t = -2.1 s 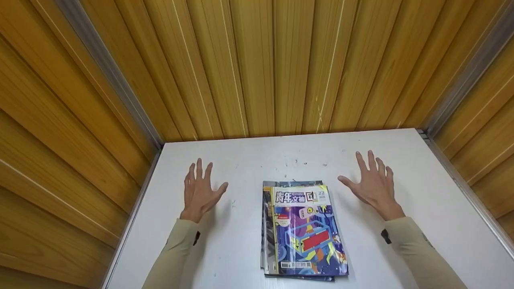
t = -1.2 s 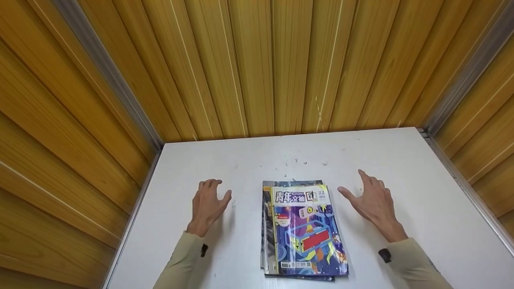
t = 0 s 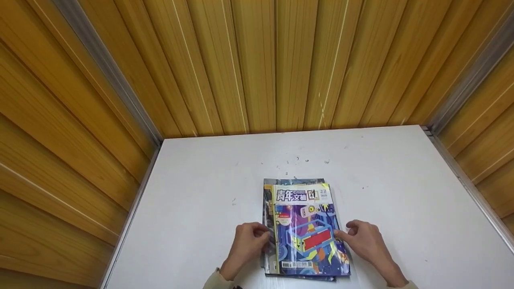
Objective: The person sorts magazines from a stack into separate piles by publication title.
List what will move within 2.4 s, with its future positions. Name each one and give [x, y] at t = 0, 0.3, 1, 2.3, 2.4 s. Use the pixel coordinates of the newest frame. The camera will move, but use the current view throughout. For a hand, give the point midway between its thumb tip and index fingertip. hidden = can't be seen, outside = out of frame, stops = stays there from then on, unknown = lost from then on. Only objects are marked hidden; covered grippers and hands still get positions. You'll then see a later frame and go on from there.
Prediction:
purple illustrated magazine: [309, 226] [310, 226] [310, 226] [313, 203] [312, 203]
left hand: [273, 235] [280, 244] [285, 250] [295, 225] [294, 225]
right hand: [345, 231] [344, 238] [342, 247] [343, 223] [342, 223]

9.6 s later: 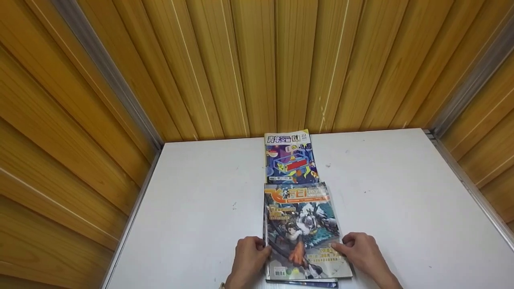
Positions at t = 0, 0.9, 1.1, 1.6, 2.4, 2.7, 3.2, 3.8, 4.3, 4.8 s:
gray fantasy magazine with orange title: [305, 229] [305, 229] [305, 229] [305, 230] [312, 231] [316, 229] [326, 226] [337, 212] [350, 195] [358, 178]
left hand: [273, 249] [274, 251] [273, 250] [274, 251] [287, 260] [291, 256] [299, 253] [309, 237] [322, 218] [331, 201]
right hand: [342, 249] [340, 249] [340, 250] [340, 248] [344, 250] [349, 248] [359, 247] [370, 233] [381, 214] [388, 197]

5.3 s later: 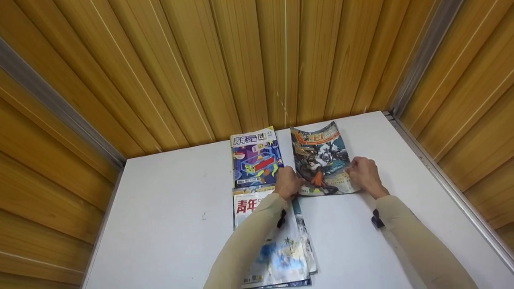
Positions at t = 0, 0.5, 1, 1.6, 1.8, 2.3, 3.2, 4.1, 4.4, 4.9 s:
left hand: [304, 186] [308, 182] [309, 180] [308, 181] [307, 185] [294, 197] [247, 251] [250, 263] stops
right hand: [353, 173] [356, 167] [358, 168] [360, 166] [359, 167] [344, 182] [317, 243] [311, 257] [312, 256] [313, 252]

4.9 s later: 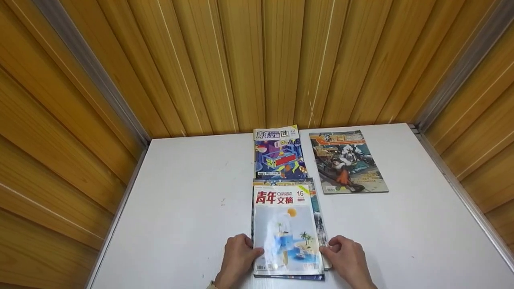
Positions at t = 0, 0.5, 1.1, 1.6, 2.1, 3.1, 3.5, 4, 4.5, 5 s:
white magazine with red title: [286, 227] [286, 228] [284, 228] [285, 232] [286, 237] [286, 242] [281, 240] [273, 232] [262, 219] [247, 195]
left hand: [263, 251] [263, 252] [263, 253] [266, 259] [268, 260] [265, 263] [262, 263] [254, 259] [246, 249] [233, 224]
right hand: [328, 250] [319, 258] [317, 258] [318, 262] [322, 268] [317, 273] [315, 271] [308, 259] [296, 243] [279, 216]

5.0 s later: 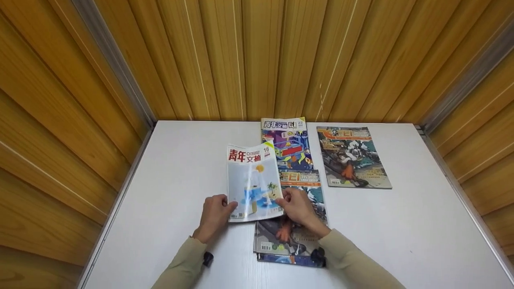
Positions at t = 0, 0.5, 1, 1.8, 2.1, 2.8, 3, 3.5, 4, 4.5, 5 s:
white magazine with red title: [254, 181] [240, 163] [229, 151] stops
gray fantasy magazine with orange title: [289, 218] [289, 218] [289, 218] [289, 218] [289, 218] [289, 218] [289, 218] [289, 218] [289, 218] [311, 212] [313, 208]
left hand: [238, 209] [225, 185] [214, 172] [211, 170] [208, 169] [218, 175] [223, 179] [246, 208] [260, 228] [264, 232] [266, 232]
right hand: [284, 204] [266, 182] [254, 169] [252, 169] [251, 169] [270, 186] [282, 197] [315, 222] [322, 235] [328, 236] [327, 240]

